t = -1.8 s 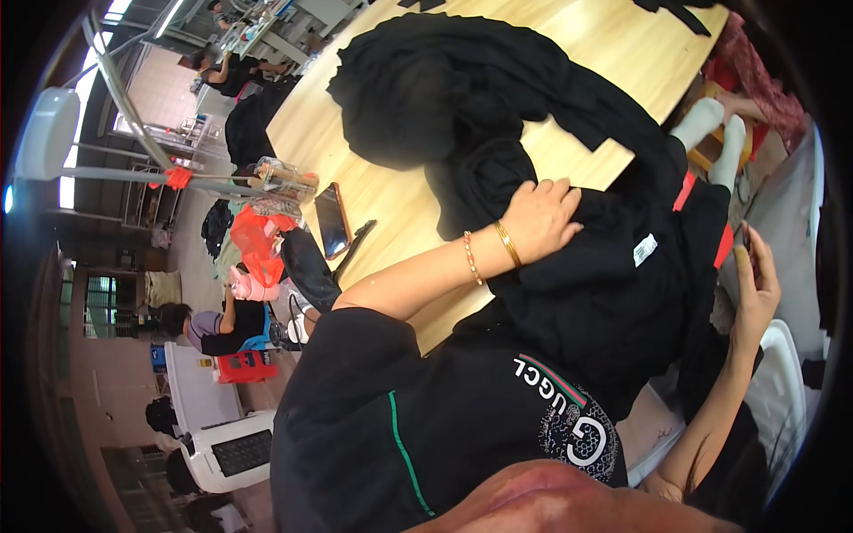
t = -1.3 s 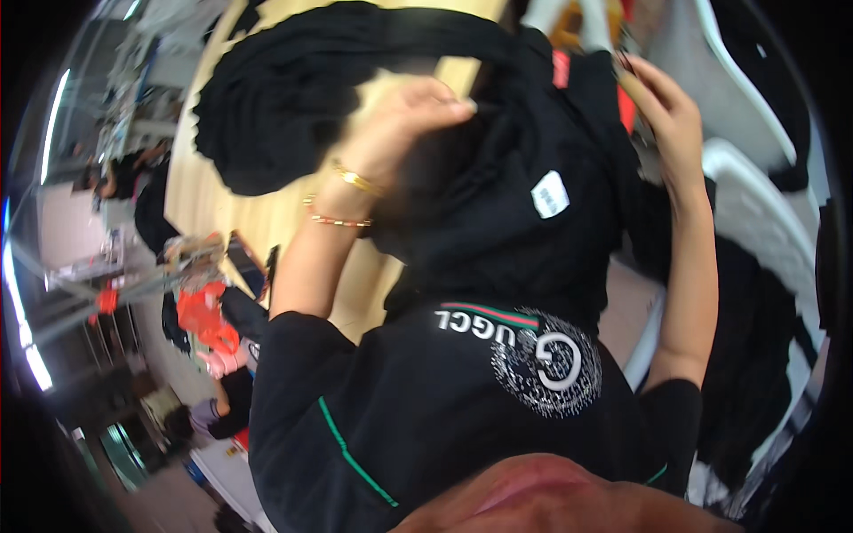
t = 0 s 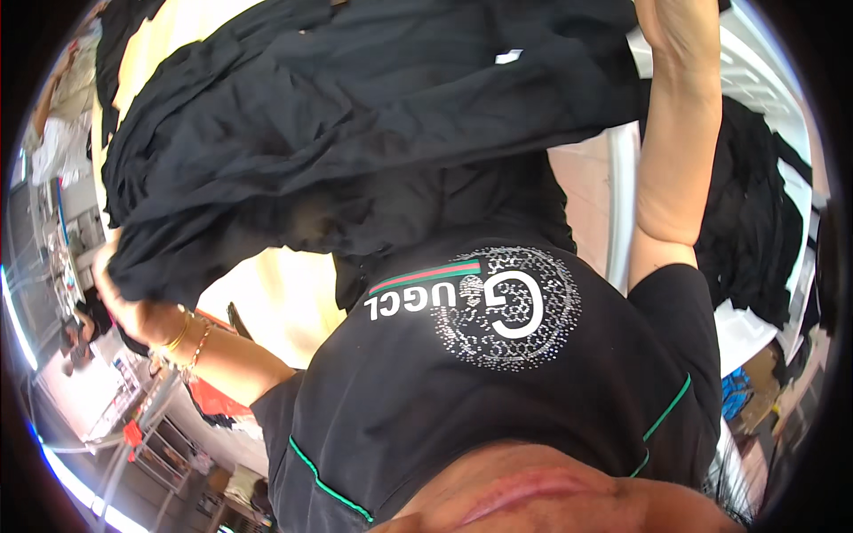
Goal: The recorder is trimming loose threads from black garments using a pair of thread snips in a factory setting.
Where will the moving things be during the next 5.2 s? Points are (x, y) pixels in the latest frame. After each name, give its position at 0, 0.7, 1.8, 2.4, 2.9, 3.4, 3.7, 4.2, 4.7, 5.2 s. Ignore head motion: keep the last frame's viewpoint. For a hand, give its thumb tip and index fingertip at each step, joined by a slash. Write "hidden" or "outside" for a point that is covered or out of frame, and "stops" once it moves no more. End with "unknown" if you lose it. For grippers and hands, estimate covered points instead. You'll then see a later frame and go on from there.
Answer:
thread snips: hidden outside outside outside outside (456, 7) (440, 13) (426, 23) (430, 21) outside
black garment: (386, 120) (361, 122) (422, 129) (415, 132) (417, 126) (376, 112) (373, 115) (351, 113) (356, 118) (353, 92)
left hand: (138, 272)/(115, 236) (345, 150)/(348, 137) (377, 72)/(355, 74) (360, 69)/(339, 53) (350, 61)/(349, 62) (357, 49)/(391, 26) (356, 51)/(387, 31) (371, 52)/(384, 30) (379, 51)/(393, 33) (396, 78)/(394, 48)

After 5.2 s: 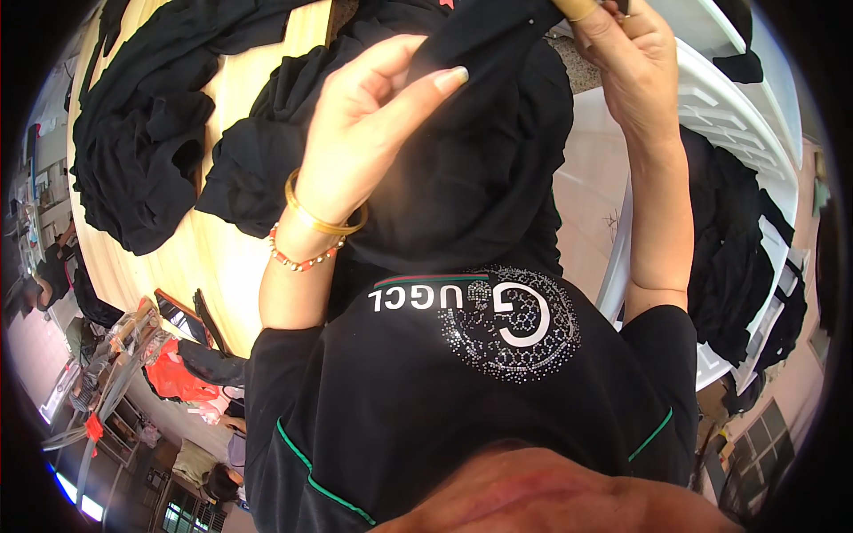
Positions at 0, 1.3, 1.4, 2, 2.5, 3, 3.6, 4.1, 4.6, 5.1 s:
thread snips: (622, 8) (505, 54) (496, 46) hidden hidden hidden hidden hidden (514, 2) (503, 26)
black garment: (473, 120) (466, 157) (461, 165) (71, 158) (128, 207) stops
black garment: hidden hidden hidden (472, 144) (472, 144) (492, 155) (316, 153) (373, 200) (338, 186) (370, 161)
left hand: (456, 85)/(460, 48) (428, 69)/(443, 52) (428, 66)/(442, 46) unknown
right hand: outside/(555, 2) (487, 62)/(476, 30) (496, 50)/(483, 20) outside outside outside outside unknown

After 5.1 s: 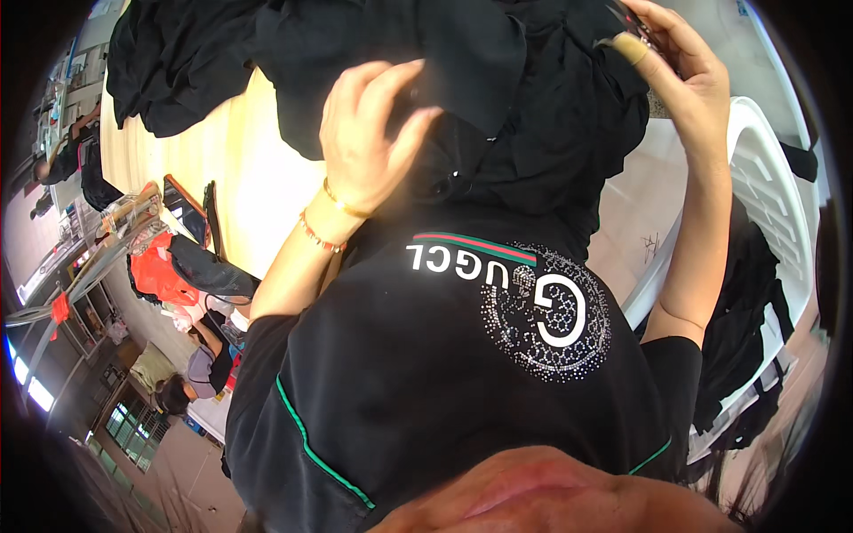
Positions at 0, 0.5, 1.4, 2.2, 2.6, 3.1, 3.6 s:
thread snips: (634, 25) (699, 118) (594, 49) (579, 48) (581, 55) (585, 64) (595, 48)
black garment: (460, 93) (547, 101) (543, 100) (540, 108) (548, 91) (514, 112) (492, 107)
left hand: (430, 110)/(417, 68) (493, 95)/(504, 78) (518, 39)/(537, 28) (522, 48)/(541, 36) (512, 72)/(529, 55) (483, 60)/(503, 36) (450, 7)/outside
right hand: (660, 64)/(666, 20) (657, 118)/(656, 112) (578, 67)/(570, 7) (579, 64)/(568, 15) (601, 46)/(619, 49) (566, 85)/(554, 23) (565, 69)/(560, 10)

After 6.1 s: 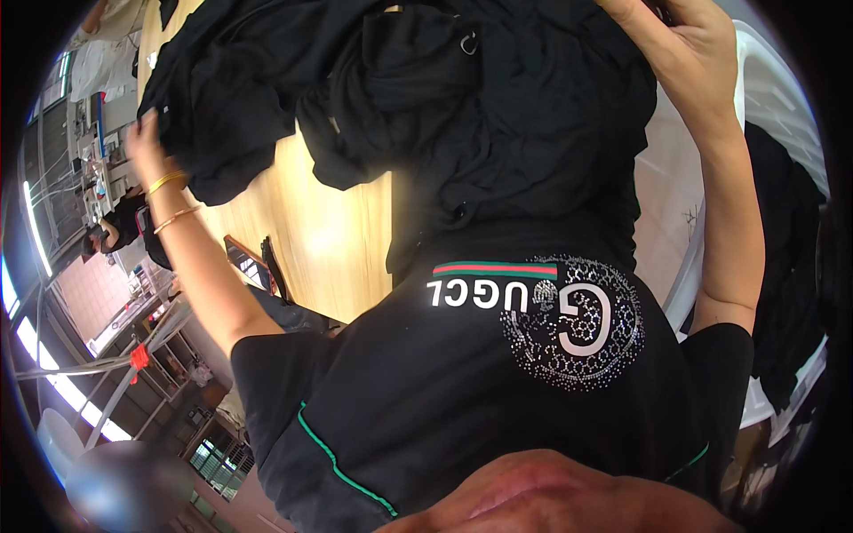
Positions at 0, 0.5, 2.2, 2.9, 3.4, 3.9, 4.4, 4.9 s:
thread snips: hidden hidden hidden hidden hidden hidden (566, 12) (531, 39)
black garment: (240, 80) (200, 81) (182, 145) stops
black garment: (520, 107) (520, 107) (507, 128) (505, 135) (544, 124) (557, 102) (509, 100) (509, 108)
left hand: (142, 142)/(132, 141) (189, 63)/(167, 56) outside (451, 211)/(405, 210) (560, 47)/(562, 23) (545, 49)/(545, 32) (472, 24)/(491, 23) (483, 18)/(492, 9)
right hand: outside outside outside outside outside outside (551, 33)/outside (535, 58)/(518, 19)

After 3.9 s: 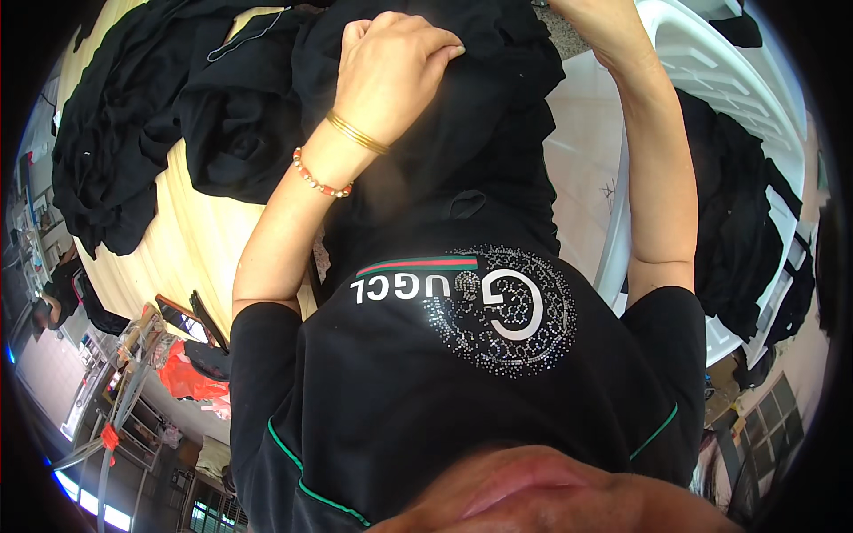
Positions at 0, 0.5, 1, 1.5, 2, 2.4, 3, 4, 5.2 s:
thread snips: hidden (463, 17) (417, 49) (557, 21) outside (459, 19) outside (441, 32) hidden
black garment: (460, 107) (414, 110) (426, 116) (455, 95) (431, 85) (442, 102) (454, 89) (440, 112) (98, 148)
left hand: (449, 55)/(450, 38) (373, 38)/(393, 35) (383, 31)/(394, 21) (382, 46)/(398, 28) (348, 40)/(378, 20) (373, 40)/(400, 18) (374, 50)/(389, 24) (367, 45)/(385, 30) unknown
right hand: outside (446, 40)/(426, 1) (423, 67)/(403, 31) (501, 68)/(493, 42) outside (451, 50)/(405, 0) (477, 17)/outside (420, 45)/(391, 8) outside

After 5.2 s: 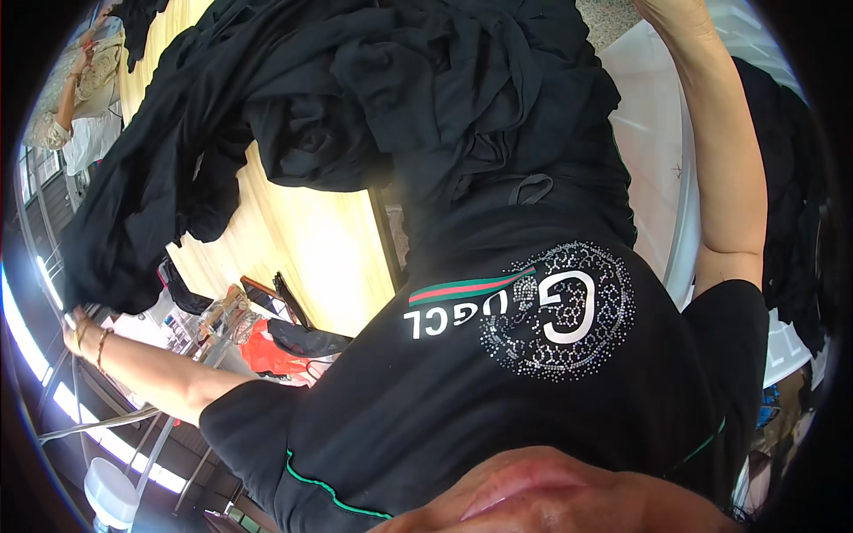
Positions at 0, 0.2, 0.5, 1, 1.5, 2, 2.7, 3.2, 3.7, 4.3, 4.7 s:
black garment: (187, 133) (204, 109) stops
black garment: (460, 100) (460, 100) (479, 97) (450, 56) (439, 33) (445, 47) (470, 82) (471, 86) (414, 79) (398, 73) (396, 74)
left hand: (80, 264)/(70, 263) (128, 123)/(122, 110) (479, 150)/(502, 122) outside (336, 61)/(333, 37) (343, 49)/(338, 31) (419, 21)/outside (445, 39)/(445, 21) (341, 22)/(350, 3) (350, 28)/(361, 5) (363, 29)/(378, 2)

